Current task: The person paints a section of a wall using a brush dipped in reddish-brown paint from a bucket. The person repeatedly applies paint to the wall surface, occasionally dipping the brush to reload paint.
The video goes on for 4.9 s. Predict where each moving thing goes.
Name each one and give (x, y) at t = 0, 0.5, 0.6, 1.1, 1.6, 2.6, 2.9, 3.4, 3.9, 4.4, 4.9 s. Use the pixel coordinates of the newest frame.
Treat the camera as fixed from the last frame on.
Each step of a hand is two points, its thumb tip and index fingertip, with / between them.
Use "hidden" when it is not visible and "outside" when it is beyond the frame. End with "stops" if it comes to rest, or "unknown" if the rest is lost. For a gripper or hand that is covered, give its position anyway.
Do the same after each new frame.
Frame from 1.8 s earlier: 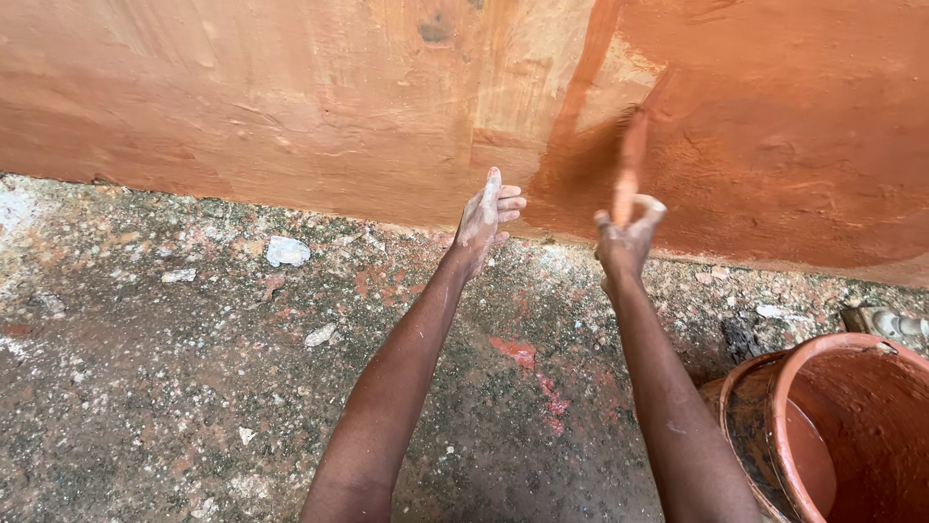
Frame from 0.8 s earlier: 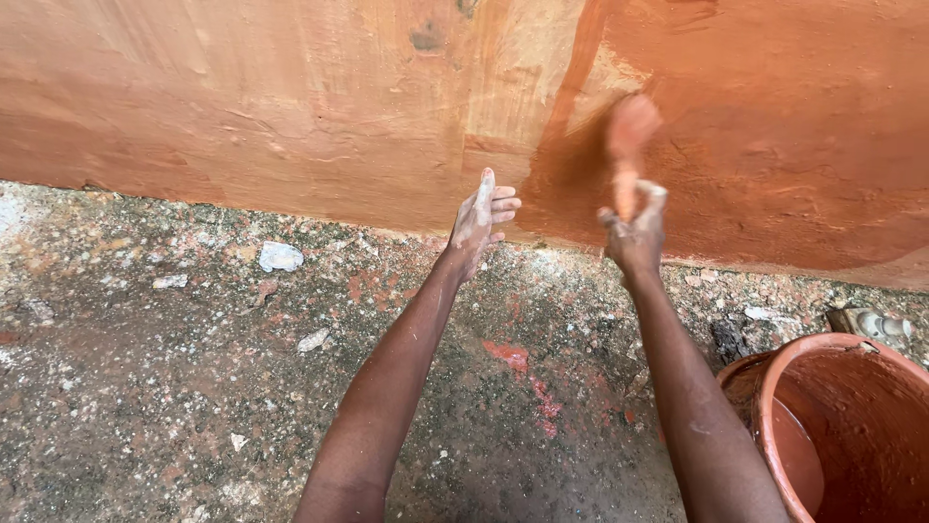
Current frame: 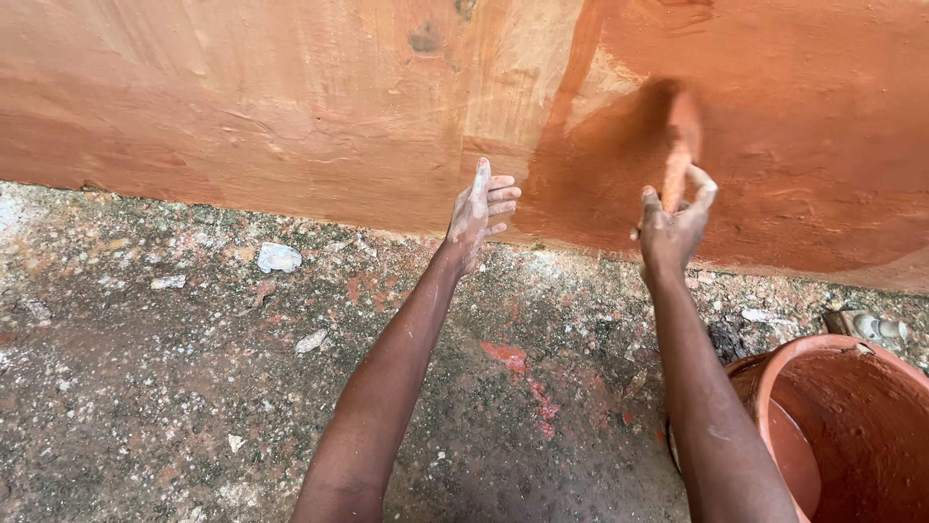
paint-covered wide brush: (679, 142) (689, 128) (663, 130) (646, 126) (623, 144) (626, 135) (623, 138) (617, 144) (640, 119) (656, 99) (638, 100)
left hand: (483, 161)/(512, 182) (489, 159)/(518, 179) (498, 161)/(526, 181) (503, 160)/(535, 181) (607, 242)/(622, 253) (752, 399)/(776, 391) (561, 178)/(568, 161) (491, 150)/(500, 147) (492, 145)/(504, 147) (477, 134)/(504, 140) (447, 121)/(503, 129)
right hand: (650, 193)/(688, 172) (658, 180)/(698, 156) (638, 187)/(680, 158) (622, 195)/(656, 167) (617, 205)/(645, 170) (616, 208)/(646, 174) (629, 193)/(649, 165) (629, 193)/(646, 156) (648, 157)/(671, 137) (654, 159)/(671, 124) (628, 149)/(646, 138)

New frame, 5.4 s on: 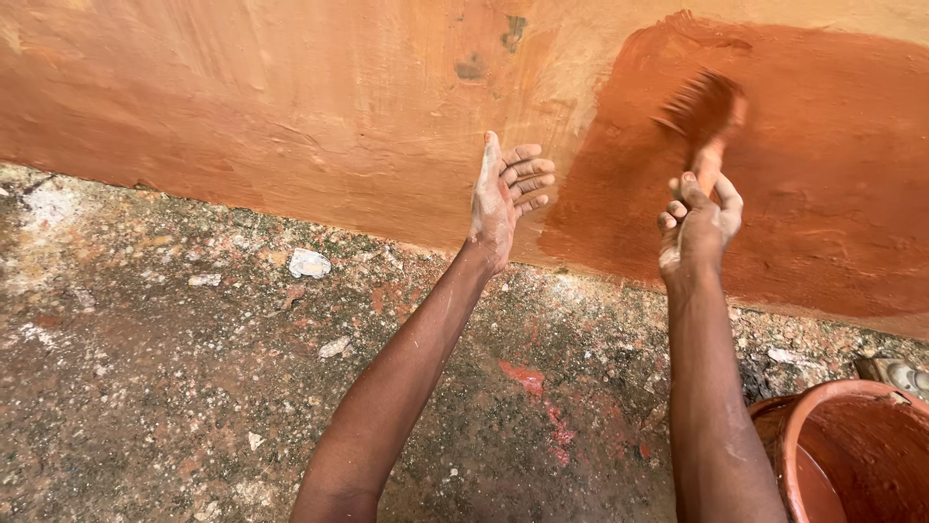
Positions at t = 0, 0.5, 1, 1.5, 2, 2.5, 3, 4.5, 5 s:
paint-covered wide brush: (713, 134) (715, 121) (739, 104) (717, 102) (708, 107) (668, 126) (637, 158) (657, 198) (632, 197)
left hand: (487, 142)/(536, 153) (487, 143)/(535, 156) (481, 145)/(526, 158) (483, 142)/(529, 158) (483, 142)/(529, 157) (481, 143)/(529, 157) (477, 149)/(521, 164) (477, 165)/(517, 179) (475, 163)/(515, 178)
right hand: (691, 175)/(713, 171) (680, 162)/(708, 161) (716, 157)/(736, 149) (685, 157)/(717, 153) (682, 161)/(712, 150) (664, 180)/(681, 165) (649, 207)/(654, 188) (639, 228)/(656, 214) (619, 230)/(630, 215)

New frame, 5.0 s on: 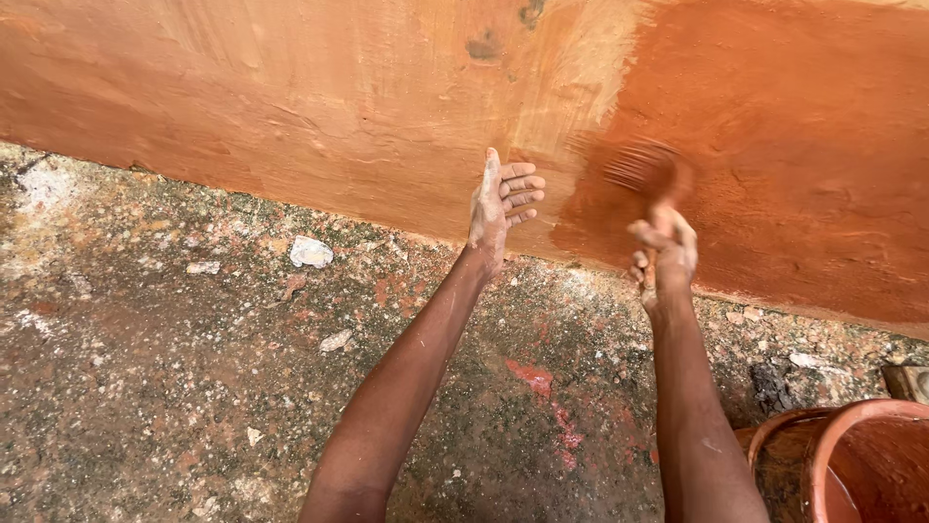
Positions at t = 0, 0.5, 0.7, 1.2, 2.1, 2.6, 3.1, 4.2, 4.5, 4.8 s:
paint-covered wide brush: (659, 195) (638, 205) (681, 224) (662, 232) (589, 237) (711, 161) (593, 249) (637, 283) (544, 269) (633, 270)
left hand: (490, 155)/(532, 172) (490, 160)/(531, 176) (493, 162)/(533, 180) (490, 167)/(528, 185) (496, 175)/(532, 192) (493, 179)/(527, 195) (495, 189)/(529, 205) (463, 220)/(479, 242) (460, 220)/(476, 240) (460, 223)/(471, 233)
right hand: (643, 230)/(655, 214) (634, 251)/(645, 218) (661, 242)/(666, 235) (643, 259)/(656, 246) (569, 274)/(594, 244) (667, 214)/(704, 192) (596, 270)/(612, 249) (611, 317)/(607, 321) (545, 307)/(546, 306) (616, 301)/(622, 299)

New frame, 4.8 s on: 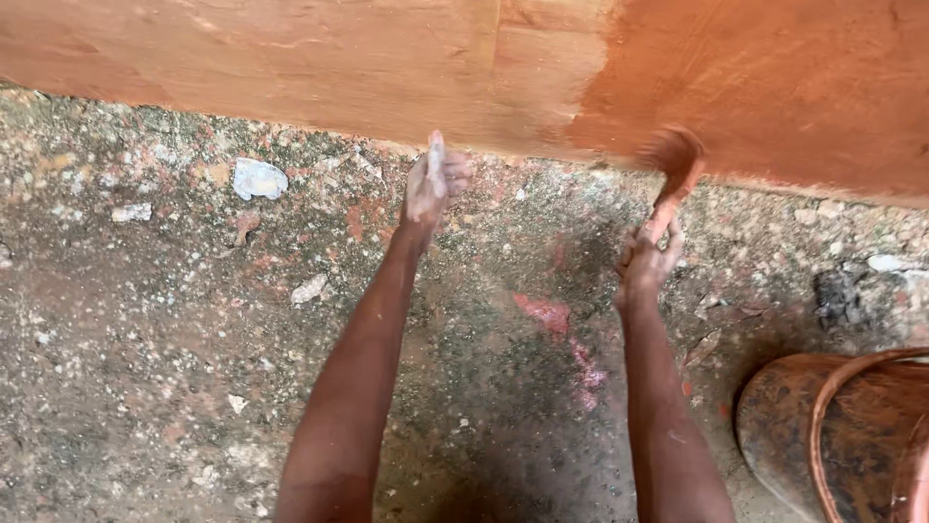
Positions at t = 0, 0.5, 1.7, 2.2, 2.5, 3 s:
paint-covered wide brush: (675, 182) (649, 174) (792, 151) (757, 111) (673, 115) (798, 80)
left hand: (441, 143)/(459, 152) (458, 132)/(485, 160) (481, 100)/(519, 137) (487, 90)/(525, 126) (487, 83)/(527, 122) (466, 72)/(515, 110)
right hand: (650, 225)/(658, 219) (626, 228)/(652, 217) (712, 167)/(779, 177) (760, 157)/(757, 156) (659, 180)/(678, 136) (759, 114)/(771, 131)

